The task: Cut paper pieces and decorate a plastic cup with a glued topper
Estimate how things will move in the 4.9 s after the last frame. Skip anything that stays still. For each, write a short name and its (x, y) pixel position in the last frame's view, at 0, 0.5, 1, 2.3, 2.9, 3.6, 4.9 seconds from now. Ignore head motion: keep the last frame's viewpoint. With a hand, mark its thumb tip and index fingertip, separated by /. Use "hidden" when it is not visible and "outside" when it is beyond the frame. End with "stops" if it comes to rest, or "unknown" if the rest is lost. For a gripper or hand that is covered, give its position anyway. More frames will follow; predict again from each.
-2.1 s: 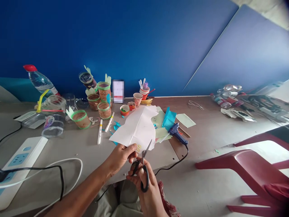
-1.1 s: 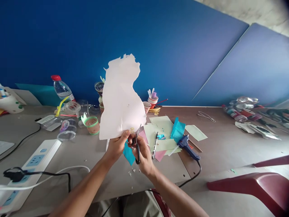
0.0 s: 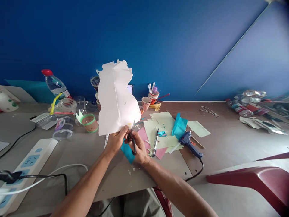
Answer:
black-handled scissors: (132, 137) (132, 137) (133, 136) (132, 135) (132, 139) (139, 158) (147, 181)
large white paper sheet: (116, 100) (117, 100) (117, 100) (117, 101) (120, 102) (140, 110) (156, 139)
left hand: (128, 126)/(125, 137) (129, 127)/(127, 137) (128, 127)/(127, 137) (128, 125)/(128, 135) (126, 128)/(125, 138) (131, 140)/(128, 147) (138, 162)/(131, 163)
right hand: (131, 142)/(127, 136) (131, 140)/(127, 136) (130, 140)/(127, 133) (129, 138)/(128, 136) (129, 143)/(126, 137) (137, 163)/(133, 150) (142, 187)/(140, 176)

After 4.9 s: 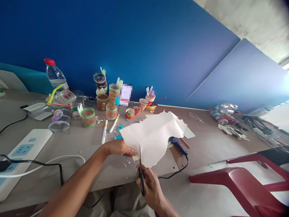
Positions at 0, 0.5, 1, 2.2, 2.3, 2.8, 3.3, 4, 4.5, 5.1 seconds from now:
black-handled scissors: (141, 172) (142, 170) (143, 161) (151, 159) (147, 152) (127, 143) (129, 143) (137, 142) (137, 142) (133, 140)
large white paper sheet: (153, 134) (158, 133) (164, 134) (158, 137) (157, 132) (146, 126) (149, 129) (150, 126) (149, 123) (149, 126)
left hand: (137, 154)/(130, 154) (139, 153)/(134, 159) (145, 146)/(143, 149) (143, 145)/(137, 148) (141, 139)/(136, 141) (128, 128)/(127, 131) (128, 132)/(127, 135) (132, 132)/(129, 137) (134, 132)/(130, 138) (131, 131)/(129, 135)
right hand: (138, 177)/(135, 168) (139, 175)/(137, 166) (141, 163)/(137, 156) (152, 161)/(143, 158) (149, 154)/(141, 152) (124, 144)/(125, 143) (126, 145)/(127, 145) (139, 146)/(135, 144) (139, 147)/(135, 144) (132, 146)/(128, 140)

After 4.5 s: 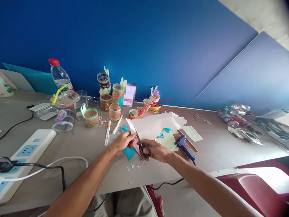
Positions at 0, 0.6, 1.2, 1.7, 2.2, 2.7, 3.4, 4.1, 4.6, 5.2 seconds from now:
black-handled scissors: (141, 145) (136, 143) (142, 147) (142, 148) (142, 149) (143, 151) (144, 148) (147, 141) stops
large white paper sheet: (154, 125) (154, 128) (164, 129) (162, 132) (162, 133) (159, 132) (156, 130) (153, 126) stops
left hand: (138, 134)/(134, 140) (134, 133)/(132, 137) (136, 135)/(133, 140) (137, 138)/(132, 141) (137, 139)/(132, 142) (137, 141)/(133, 144) (138, 133)/(135, 140) stops
right hand: (143, 151)/(139, 147) (135, 150)/(132, 142) (144, 155)/(137, 147) (143, 158)/(137, 149) (143, 157)/(138, 154) (144, 160)/(144, 159) (143, 155)/(140, 150) (147, 146)/(143, 143) stops

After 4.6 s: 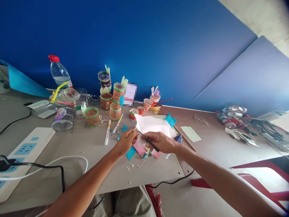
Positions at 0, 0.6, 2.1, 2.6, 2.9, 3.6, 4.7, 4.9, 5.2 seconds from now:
black-handled scissors: (147, 140) (148, 140) (141, 123) (141, 125) (142, 124) (142, 124) (132, 135) stops
large white paper sheet: (154, 126) (155, 126) (156, 120) stops
small yellow paper cutout: hidden hidden (134, 131) (134, 130) (136, 129) (135, 130) (127, 123) (128, 123) (129, 124)
left hand: (139, 131)/(135, 138) (138, 132)/(135, 139) (135, 131)/(131, 138) (135, 130)/(133, 135) (137, 129)/(135, 130) (135, 130)/(133, 134) (126, 126)/(124, 127) (128, 126)/(125, 128) (128, 127)/(126, 129)
right hand: (146, 145)/(143, 142) (148, 146)/(145, 143) (135, 129)/(138, 122) (136, 130)/(138, 124) (137, 128)/(138, 123) (137, 129)/(139, 123) (131, 139)/(129, 133) stops

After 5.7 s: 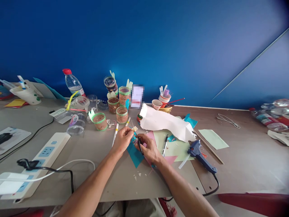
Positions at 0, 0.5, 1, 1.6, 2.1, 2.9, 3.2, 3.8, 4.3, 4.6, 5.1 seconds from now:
black-handled scissors: (139, 142) (139, 142) (139, 141) (139, 141) (140, 140) (149, 131) (153, 129) stops
left hand: (134, 132)/(132, 133) (134, 132)/(131, 134) (134, 132)/(131, 134) (134, 132)/(131, 134) (134, 132)/(132, 134) (136, 134)/(134, 137) (135, 135)/(136, 138) (132, 137)/(134, 141) (135, 126)/(138, 128) (136, 122)/(137, 123) (136, 122)/(138, 122)
right hand: (136, 144)/(134, 138) (136, 144)/(133, 139) (136, 143)/(134, 139) (138, 144)/(135, 139) (139, 144)/(136, 139) (147, 134)/(145, 131) (150, 131)/(149, 127) stops

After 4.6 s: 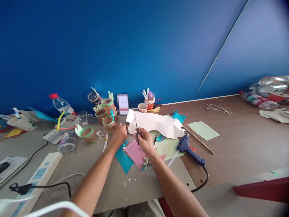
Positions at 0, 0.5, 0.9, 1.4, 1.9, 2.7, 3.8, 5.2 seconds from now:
black-handled scissors: (137, 131) (137, 132) (133, 136) (128, 142) (124, 146) (124, 147) (124, 148) (127, 145)
small yellow paper cutout: hidden hidden (118, 133) (116, 136) (113, 139) (115, 140) stops
left hand: (125, 129)/(127, 130) (124, 129)/(126, 129) (123, 134)/(120, 135) (117, 138)/(118, 135) (114, 137)/(113, 139) (117, 140)/(116, 141) stops
right hand: (135, 134)/(135, 130) (134, 135)/(134, 131) (131, 139)/(130, 135) (126, 146)/(124, 141) (124, 152)/(122, 146) (123, 153)/(121, 146) (123, 152)/(121, 148) (126, 149)/(125, 146)

